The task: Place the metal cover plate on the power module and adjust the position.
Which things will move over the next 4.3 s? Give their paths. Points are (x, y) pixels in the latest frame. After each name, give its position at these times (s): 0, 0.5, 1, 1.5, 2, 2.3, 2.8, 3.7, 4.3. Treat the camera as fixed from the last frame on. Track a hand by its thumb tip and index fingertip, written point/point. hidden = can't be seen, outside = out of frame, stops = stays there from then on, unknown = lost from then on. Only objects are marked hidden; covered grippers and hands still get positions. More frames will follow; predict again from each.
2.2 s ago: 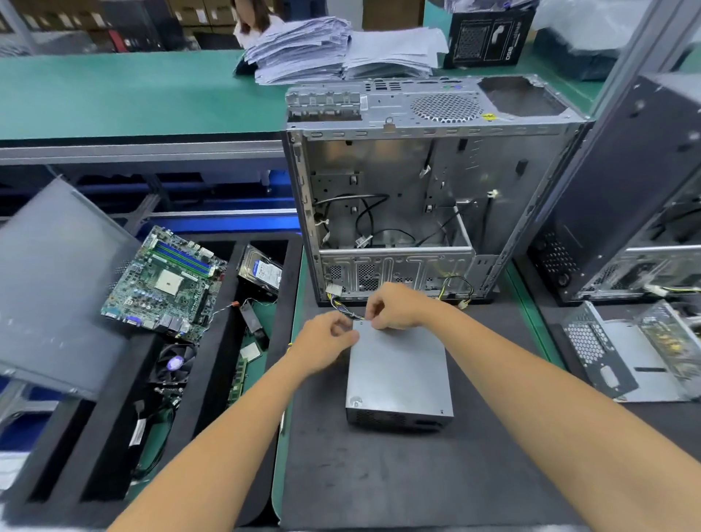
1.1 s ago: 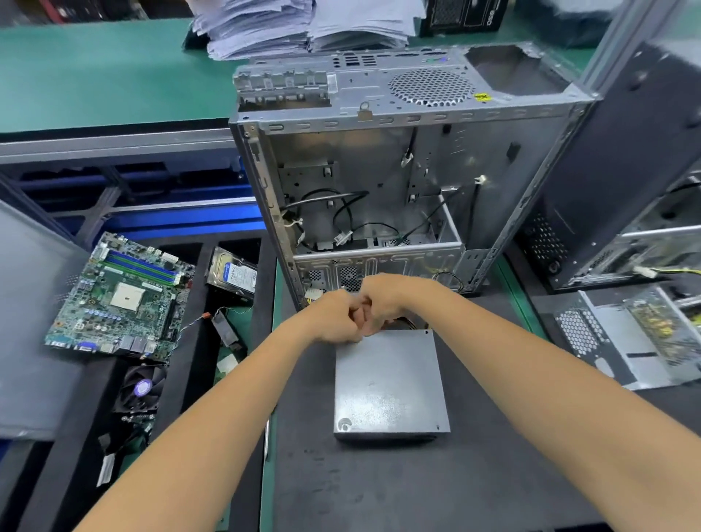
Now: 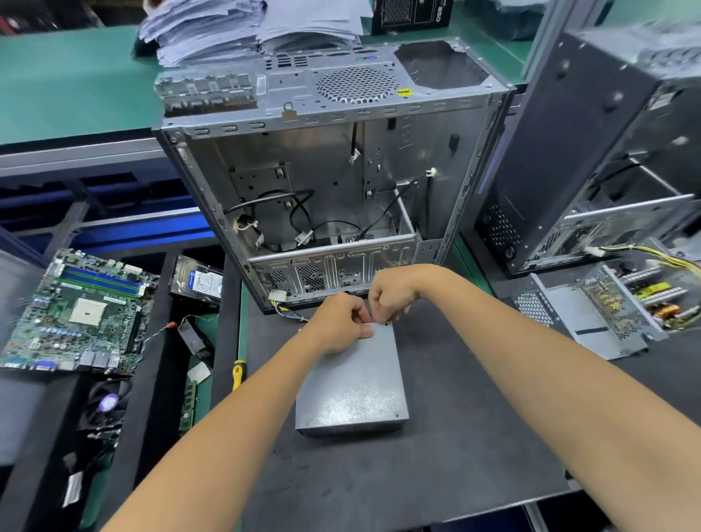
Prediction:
grey metal cover plate: (352, 376) (353, 376) (344, 378) (347, 374) (357, 366) stops
power supply module with cables: (353, 428) (353, 428) (353, 428) (342, 435) (372, 419) (375, 422) (368, 433) (364, 423) (364, 423)
left hand: (371, 333)/(369, 326) (364, 423)/(357, 331) (258, 333)/(255, 336) (366, 436)/(363, 334) (379, 416)/(395, 335) (380, 413)/(376, 338) (382, 426)/(378, 339) (392, 325)/(378, 317) (381, 323)/(381, 316)
right hand: (384, 315)/(380, 319) (358, 336)/(366, 325) (261, 322)/(268, 322) (333, 294)/(343, 302) (372, 309)/(379, 315) (346, 305)/(367, 313) (353, 307)/(370, 314) (382, 302)/(376, 304) (380, 313)/(379, 313)

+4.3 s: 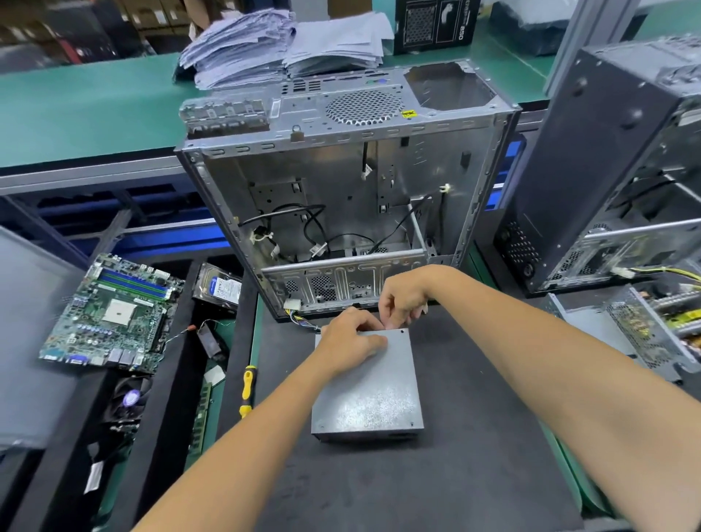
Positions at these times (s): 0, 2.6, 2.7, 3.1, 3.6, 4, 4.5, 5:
grey metal cover plate: (366, 382) hidden (378, 303) (377, 323) (402, 326) (415, 331) (360, 296) (380, 304)
power supply module with cables: (367, 435) (367, 435) (367, 435) (367, 435) (367, 435) (367, 435) (367, 435) (368, 414)

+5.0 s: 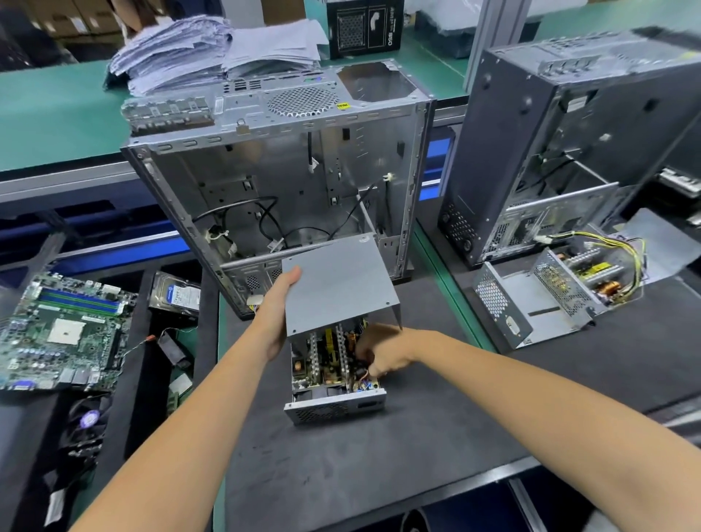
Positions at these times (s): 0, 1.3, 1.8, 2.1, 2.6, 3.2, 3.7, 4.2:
power supply module with cables: (333, 371) (334, 371) (334, 369) (334, 371) (334, 373) (334, 372) (334, 372) (326, 413)
right hand: (369, 368)/(385, 365) (369, 380)/(377, 378) (370, 382)/(380, 384) (368, 383)/(384, 383) (374, 381)/(385, 378) (375, 382)/(386, 383) (375, 383)/(387, 384) (401, 367)/(391, 371)

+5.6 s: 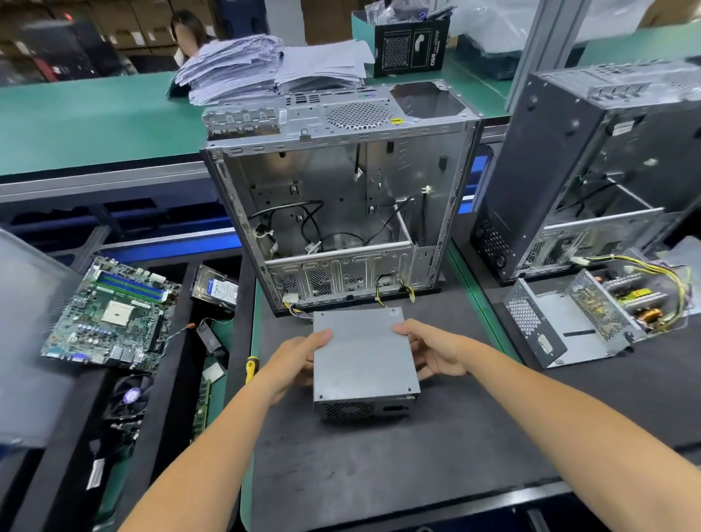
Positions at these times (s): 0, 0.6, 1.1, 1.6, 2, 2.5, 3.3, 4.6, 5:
grey metal cover plate: (363, 353) (361, 357) (362, 359) (361, 359) (357, 360) (355, 360) (350, 361) (360, 356) (354, 352)
power supply module with cables: (364, 406) (364, 406) (364, 406) (364, 406) (364, 406) (364, 406) (378, 402) hidden hidden
left hand: (331, 332)/(332, 343) (331, 333)/(336, 344) (330, 335)/(334, 350) (328, 327)/(340, 345) (337, 315)/(337, 344) (342, 311)/(336, 342) (337, 313)/(331, 341) (338, 308)/(341, 326) (319, 302)/(332, 321)
right hand: (391, 329)/(388, 352) (389, 333)/(389, 355) (390, 333)/(396, 345) (381, 334)/(382, 348) (380, 339)/(385, 344) (380, 340)/(381, 346) (374, 336)/(375, 342) (390, 291)/(374, 320) (368, 313)/(386, 322)

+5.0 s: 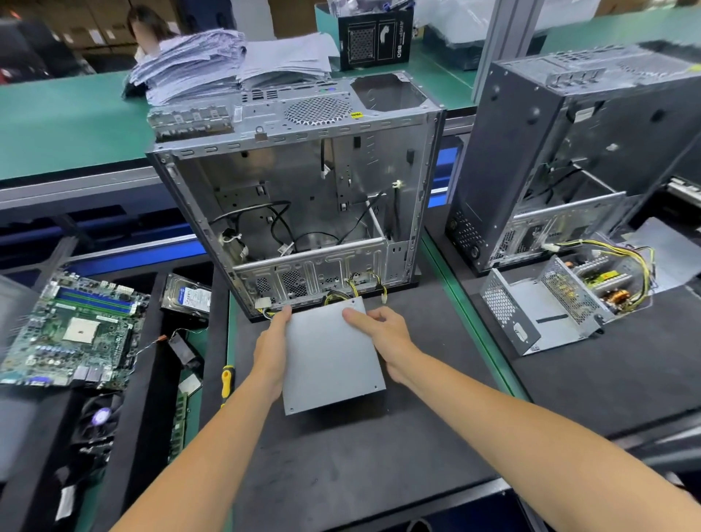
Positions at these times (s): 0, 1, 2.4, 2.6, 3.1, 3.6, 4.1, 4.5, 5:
grey metal cover plate: (331, 354) (341, 340) (338, 348) (337, 348) (332, 349) (329, 344) (345, 335) stops
power supply module with cables: hidden (347, 388) (345, 390) (345, 391) (342, 393) (355, 379) (340, 354) stops
left hand: (291, 305)/(308, 323) (321, 299)/(326, 316) (314, 309)/(321, 327) (317, 311)/(321, 329) (310, 311)/(305, 333) (286, 307)/(268, 312) (313, 298)/(322, 288) (311, 295)/(318, 294) (318, 284)/(321, 307)
right hand: (342, 314)/(362, 321) (350, 308)/(367, 325) (366, 290)/(368, 328) (365, 289)/(375, 316) (348, 296)/(372, 311) (322, 308)/(352, 294) (328, 357)/(301, 288) (335, 317)/(338, 294) (351, 282)/(364, 296)

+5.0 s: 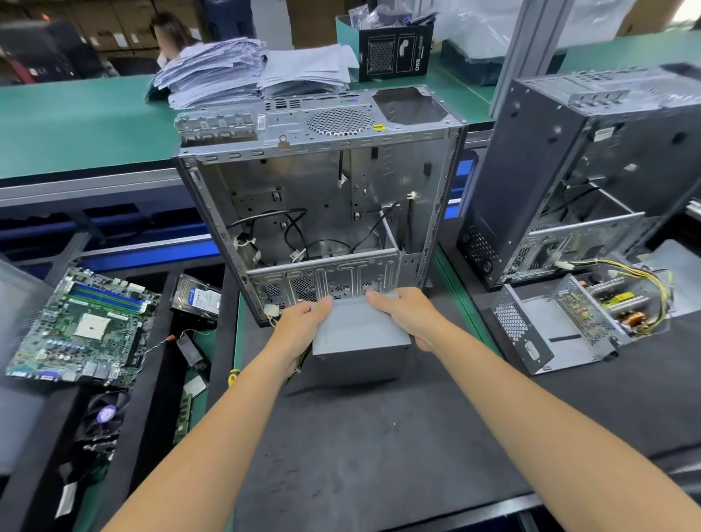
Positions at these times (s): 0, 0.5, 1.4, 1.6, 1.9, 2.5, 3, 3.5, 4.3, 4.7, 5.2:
grey metal cover plate: (359, 346) (360, 347) (360, 343) (360, 343) (362, 344) (353, 364) (363, 352) (367, 353) (359, 396) (359, 399) (348, 353)
power supply module with cables: (355, 366) (355, 368) (354, 361) (356, 360) (358, 361) (350, 373) (375, 396) (378, 396) (380, 440) (378, 439) (352, 367)
left hand: (331, 293)/(332, 316) (333, 293)/(333, 315) (309, 309)/(320, 301) (312, 311)/(323, 307) (314, 312)/(324, 308) (325, 286)/(336, 305) (319, 320)/(316, 298) (346, 342)/(345, 362) (354, 348)/(333, 367) (331, 375)/(318, 394) (312, 307)/(308, 312)
right hand: (364, 292)/(375, 307) (369, 286)/(377, 307) (354, 287)/(357, 286) (375, 267)/(366, 289) (369, 266)/(366, 286) (338, 340)/(352, 316) (371, 321)/(377, 339) (360, 310)/(384, 298) (345, 310)/(370, 318) (343, 333)/(354, 339) (361, 294)/(372, 290)

